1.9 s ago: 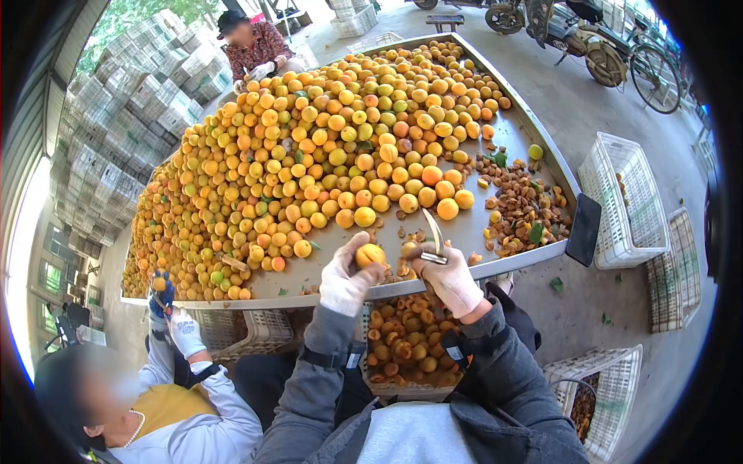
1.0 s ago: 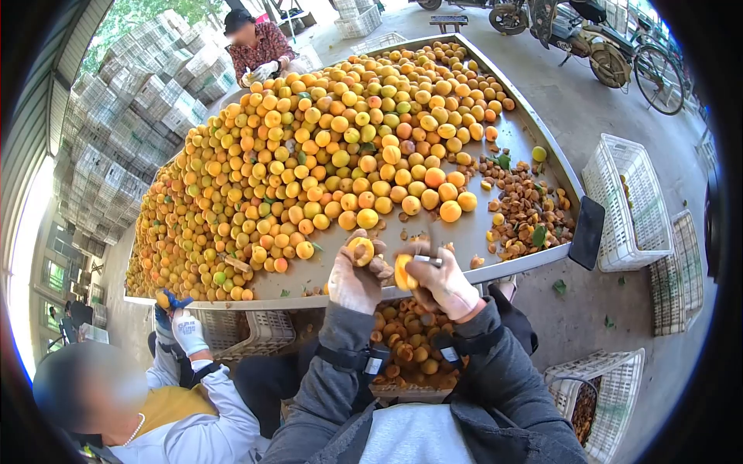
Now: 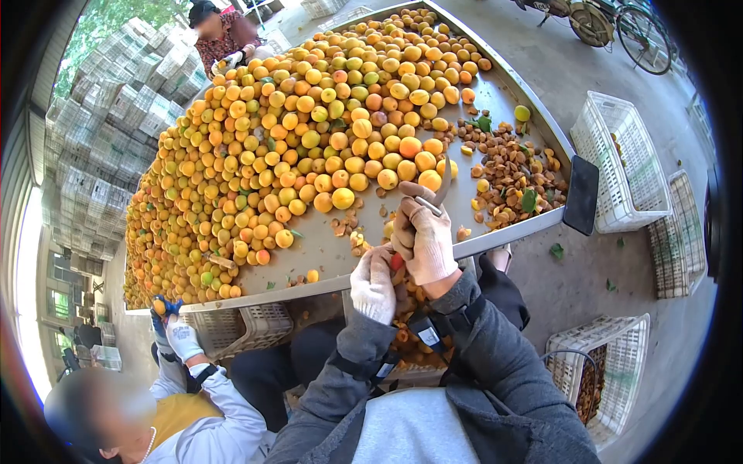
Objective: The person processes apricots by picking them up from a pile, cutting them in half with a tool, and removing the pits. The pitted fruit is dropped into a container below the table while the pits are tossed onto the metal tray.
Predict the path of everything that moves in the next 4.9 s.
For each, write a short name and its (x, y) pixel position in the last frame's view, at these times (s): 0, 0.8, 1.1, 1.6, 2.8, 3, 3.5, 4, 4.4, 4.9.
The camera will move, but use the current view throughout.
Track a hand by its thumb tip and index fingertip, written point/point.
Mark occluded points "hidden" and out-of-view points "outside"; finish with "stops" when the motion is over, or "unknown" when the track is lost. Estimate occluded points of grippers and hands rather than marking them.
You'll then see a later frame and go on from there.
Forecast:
curved knife with red handle: (439, 195) (452, 196) (440, 205) (345, 264) (386, 231) (392, 219) (374, 254) (382, 249) (372, 242) (410, 207)
orange apricot: (395, 271) (390, 272) (378, 274) (354, 249) hidden hidden hidden hidden hidden hidden
yellow apricot: (342, 198) (342, 198) (342, 198) (342, 198) (363, 224) (359, 238) (346, 240) (368, 247) stops
left hand: (376, 251)/(386, 243) (370, 251)/(387, 250) (362, 252)/(383, 248) (337, 241)/(349, 234) (362, 230)/(359, 208) (343, 248)/(361, 220) (333, 247)/(349, 222) (377, 259)/(361, 225) (391, 259)/(372, 220) (378, 254)/(358, 216)
right hand: (408, 202)/(401, 189) (418, 192)/(415, 179) (413, 199)/(411, 186) (364, 272)/(363, 255) (372, 248)/(374, 207) (366, 253)/(362, 228) (375, 270)/(365, 264) (373, 271)/(378, 268) (366, 278)/(358, 271) (384, 243)/(384, 229)

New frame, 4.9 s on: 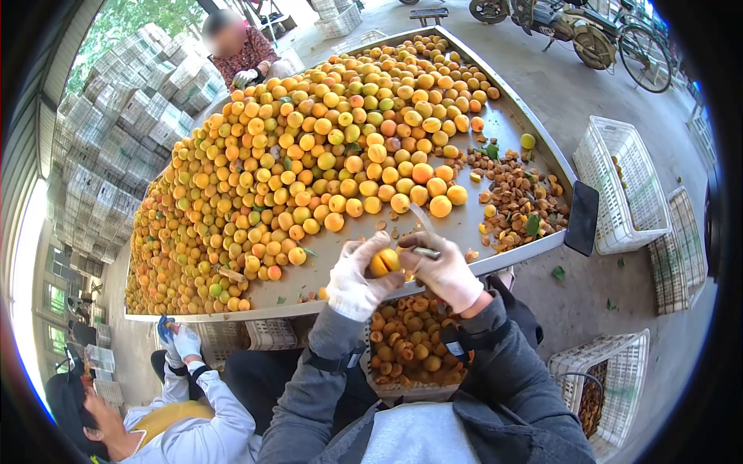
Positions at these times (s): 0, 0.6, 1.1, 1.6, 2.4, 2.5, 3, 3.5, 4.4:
curved knife with red handle: (426, 230) (413, 235) (490, 222) (474, 217) (403, 260) (418, 235) (419, 236) (428, 228) (410, 242)
yellow apricot: (385, 262) (366, 256) (391, 282) (409, 291) (375, 265) (372, 266) (399, 312) hidden hidden
yellow-orange apricot: (297, 255) (297, 255) (297, 255) (297, 255) (297, 255) (297, 255) (297, 255) (312, 256) (357, 259)
left hand: (394, 273)/(377, 237) (342, 248)/(364, 239) (376, 262)/(396, 266) (392, 263)/(412, 269) (355, 254)/(377, 249) (350, 254)/(373, 251) (394, 306)/(403, 294) (313, 264)/(302, 247) (342, 266)/(348, 245)
right hand: (401, 262)/(401, 249) (387, 259)/(386, 253) (453, 218)/(450, 204) (440, 221)/(433, 206) (388, 267)/(394, 254) (400, 243)/(409, 222) (397, 249)/(396, 246) (407, 241)/(404, 236) (400, 253)/(402, 245)

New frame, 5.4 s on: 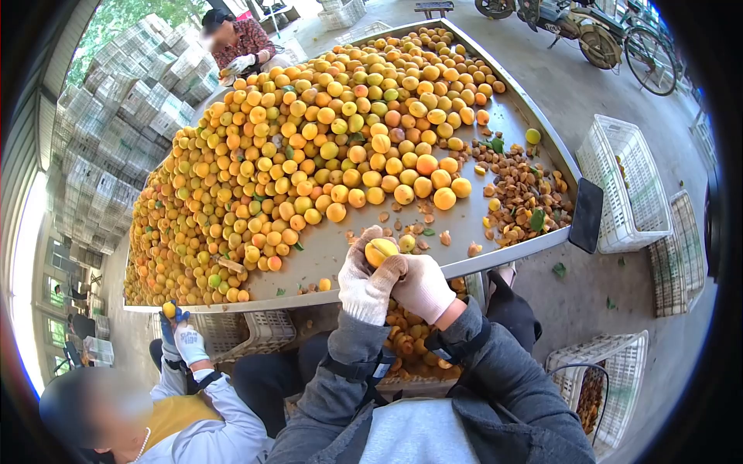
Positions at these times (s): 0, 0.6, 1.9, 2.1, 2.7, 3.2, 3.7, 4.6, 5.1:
curved knife with red handle: (388, 256) (401, 271) (430, 255) (497, 220) (453, 255) (479, 219) (494, 219) (483, 220) (458, 229)
yellow-orange apricot: (381, 252) (365, 246) (361, 249) (389, 267) (394, 271) (398, 274) (403, 273) (404, 277) (408, 283)
left hand: (397, 261)/(377, 231) (371, 257)/(361, 223) (336, 236)/(362, 226) (375, 251)/(390, 248) (399, 263)/(407, 258) (384, 258)/(404, 256) (389, 258)/(403, 249) (392, 263)/(406, 258) (392, 262)/(406, 263)
right hand: (384, 274)/(385, 269) (402, 282)/(397, 276) (410, 267)/(405, 254) (451, 223)/(446, 207) (412, 255)/(405, 245) (454, 210)/(455, 197) (454, 217)/(450, 204) (449, 218)/(448, 206) (421, 234)/(416, 225)

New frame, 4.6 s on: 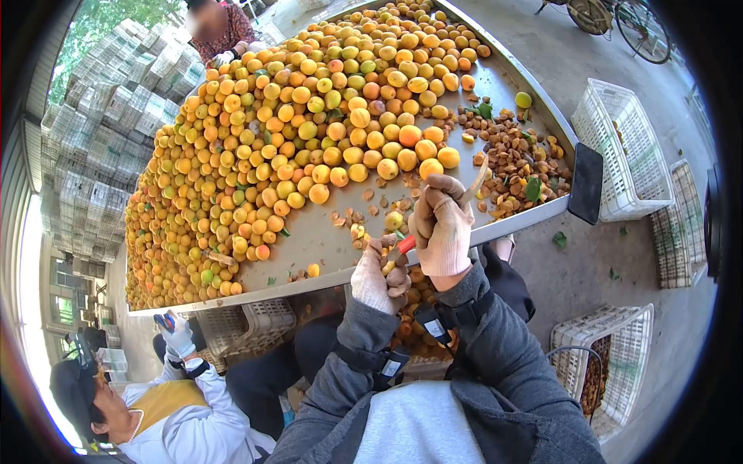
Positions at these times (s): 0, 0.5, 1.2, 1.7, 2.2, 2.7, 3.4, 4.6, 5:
curved knife with red handle: (470, 193) (441, 205) (380, 242) (385, 235) (407, 187) (402, 206) (374, 246) (386, 249) (384, 236)
yellow-orange apricot: (387, 260) (394, 266) (361, 247) (352, 243) (392, 298) hidden hidden hidden hidden
orange apricot: (319, 194) (319, 194) (319, 194) (319, 194) (319, 194) (321, 188) (352, 231) (369, 243) (372, 231)
left hand: (375, 244)/(390, 238) (375, 243)/(391, 243) (343, 237)/(362, 222) (331, 238)/(344, 226) (356, 270)/(361, 247) (326, 186)/(312, 183) (348, 241)/(347, 214) (382, 262)/(354, 211) (390, 250)/(350, 207)
right hand: (431, 192)/(429, 180) (401, 213)/(394, 203) (368, 245)/(364, 230) (377, 246)/(374, 228) (386, 204)/(386, 197) (380, 227)/(377, 217) (374, 261)/(372, 254) (373, 263)/(369, 254) (373, 255)/(367, 242)

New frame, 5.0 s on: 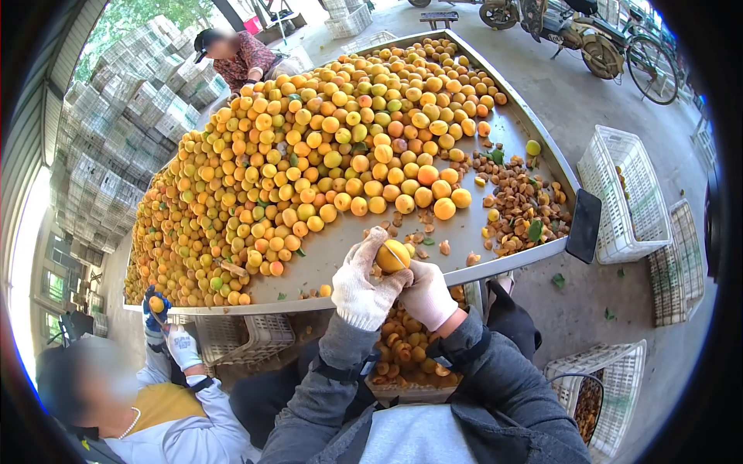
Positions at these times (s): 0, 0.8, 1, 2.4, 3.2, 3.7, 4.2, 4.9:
curved knife with red handle: (401, 262) (415, 257) (451, 227) (446, 218) (378, 265) (435, 212) (454, 209) (408, 254)
orange apricot: (392, 256) (402, 257) (419, 249) (400, 275) (371, 253) (397, 313) hidden hidden
yellow apricot: (359, 205) (359, 205) (359, 205) (359, 205) (359, 205) (359, 205) (366, 217) (380, 239)
left hand: (407, 274)/(376, 233) (394, 263)/(397, 242) (389, 287)/(401, 265) (379, 249)/(401, 265) (357, 250)/(373, 250) (394, 306)/(403, 305) (375, 198)/(367, 194) (375, 248)/(372, 225)
right hand: (389, 279)/(385, 266) (411, 267)/(403, 235) (427, 245)/(419, 239) (438, 209)/(437, 199) (388, 270)/(377, 257) (417, 226)/(422, 209) (437, 219)/(442, 205) (402, 263)/(399, 257)

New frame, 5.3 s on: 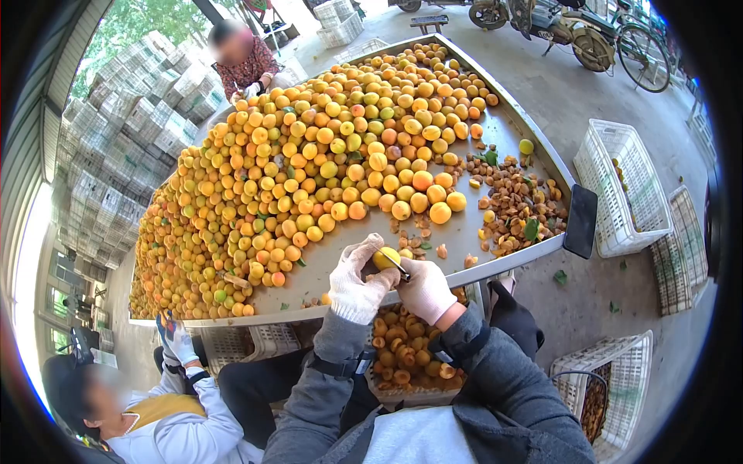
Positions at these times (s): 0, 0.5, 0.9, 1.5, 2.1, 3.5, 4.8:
curved knife with red handle: (398, 268) (399, 270) (403, 270) (396, 265) (389, 266) (397, 269) (417, 242)
yellow apricot: (385, 260) (386, 262) (390, 262) (387, 260) (380, 263) (389, 262) (359, 253)
left hand: (388, 268)/(374, 240) (400, 277)/(376, 242) (403, 276)/(381, 237) (403, 273)/(384, 242) (396, 274)/(381, 244) (403, 273)/(386, 244) (346, 248)/(365, 235)
right hand: (392, 276)/(390, 269) (387, 279)/(382, 268) (391, 278)/(384, 267) (389, 279)/(382, 267) (386, 279)/(380, 268) (391, 278)/(387, 271) (407, 266)/(398, 261)

